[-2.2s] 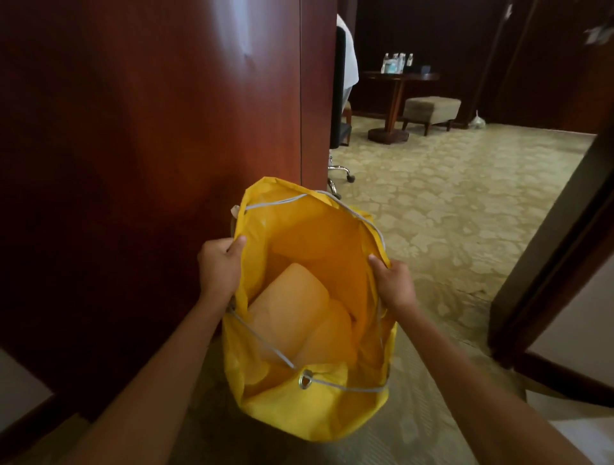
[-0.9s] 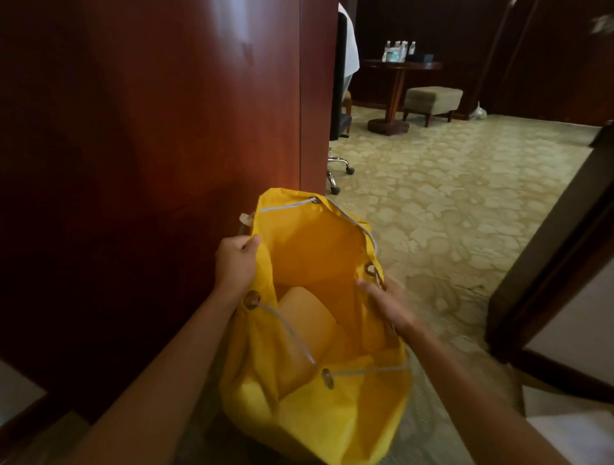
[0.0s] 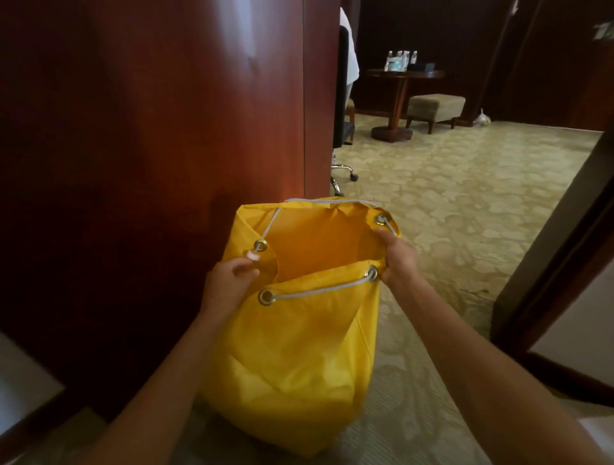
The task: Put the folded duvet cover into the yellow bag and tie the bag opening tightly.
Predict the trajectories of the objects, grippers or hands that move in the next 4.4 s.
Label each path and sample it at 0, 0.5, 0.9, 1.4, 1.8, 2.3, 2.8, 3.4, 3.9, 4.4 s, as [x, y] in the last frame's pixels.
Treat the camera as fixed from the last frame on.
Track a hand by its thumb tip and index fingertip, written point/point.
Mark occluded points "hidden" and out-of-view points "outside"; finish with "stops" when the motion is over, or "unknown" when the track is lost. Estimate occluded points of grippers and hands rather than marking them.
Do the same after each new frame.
yellow drawstring bag: [299, 324] [295, 328] [288, 316] [293, 314] [297, 312] [289, 273] [284, 262] [298, 279] [311, 323] [298, 319]
left hand: [257, 270]/[252, 262] [254, 283]/[241, 309] [252, 227]/[230, 258] [251, 242]/[249, 265] [262, 250]/[263, 272] [271, 278]/[252, 315] [250, 285]/[245, 326] [259, 287]/[268, 298] [271, 287]/[282, 310] [254, 296]/[248, 304]
right hand: [369, 230]/[370, 234] [371, 230]/[376, 239] [366, 200]/[369, 209] [370, 208]/[370, 222] [363, 219]/[362, 234] [353, 257]/[371, 252] [300, 300]/[307, 343] [309, 296]/[317, 325] [299, 301]/[295, 322] [275, 295]/[278, 311]

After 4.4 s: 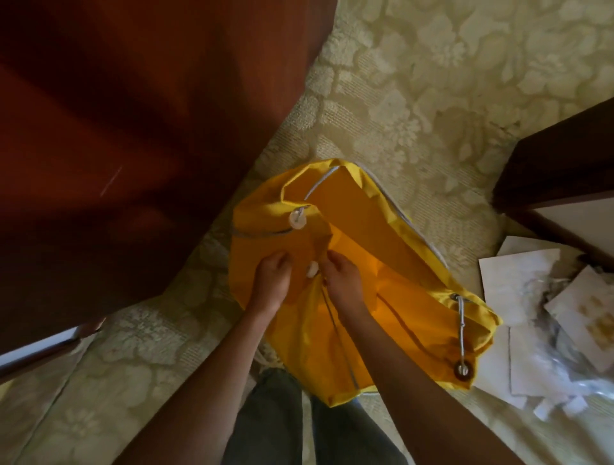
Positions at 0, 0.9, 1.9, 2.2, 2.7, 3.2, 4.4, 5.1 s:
yellow drawstring bag: [347, 286] [345, 278] [345, 362] outside hidden hidden hidden hidden
left hand: [289, 252]/[289, 272] [282, 231]/[285, 230] [265, 172]/[279, 214] outside/[236, 134] unknown
right hand: [316, 254]/[316, 255] [341, 253]/[329, 263] [379, 189]/[359, 212] [503, 42]/[484, 78] unknown

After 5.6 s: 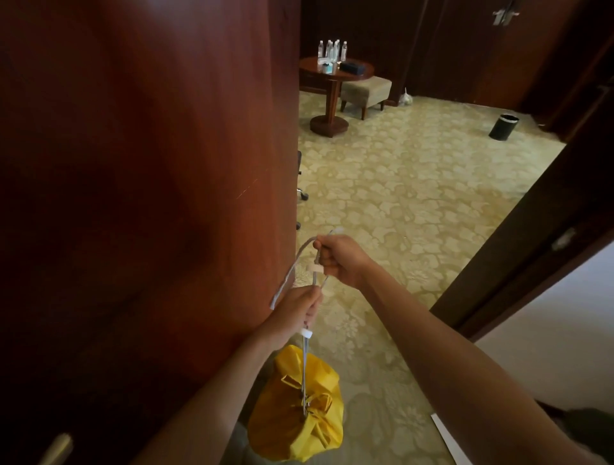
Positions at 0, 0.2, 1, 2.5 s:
yellow drawstring bag: [296, 406] [298, 402] [293, 380] [295, 376]
left hand: [324, 287]/[312, 306] [317, 282]/[309, 300] [295, 280]/[306, 288] [288, 329]/[295, 326]
right hand: [316, 239]/[319, 248] [321, 252]/[313, 262] [310, 301]/[312, 314] [303, 343]/[303, 350]

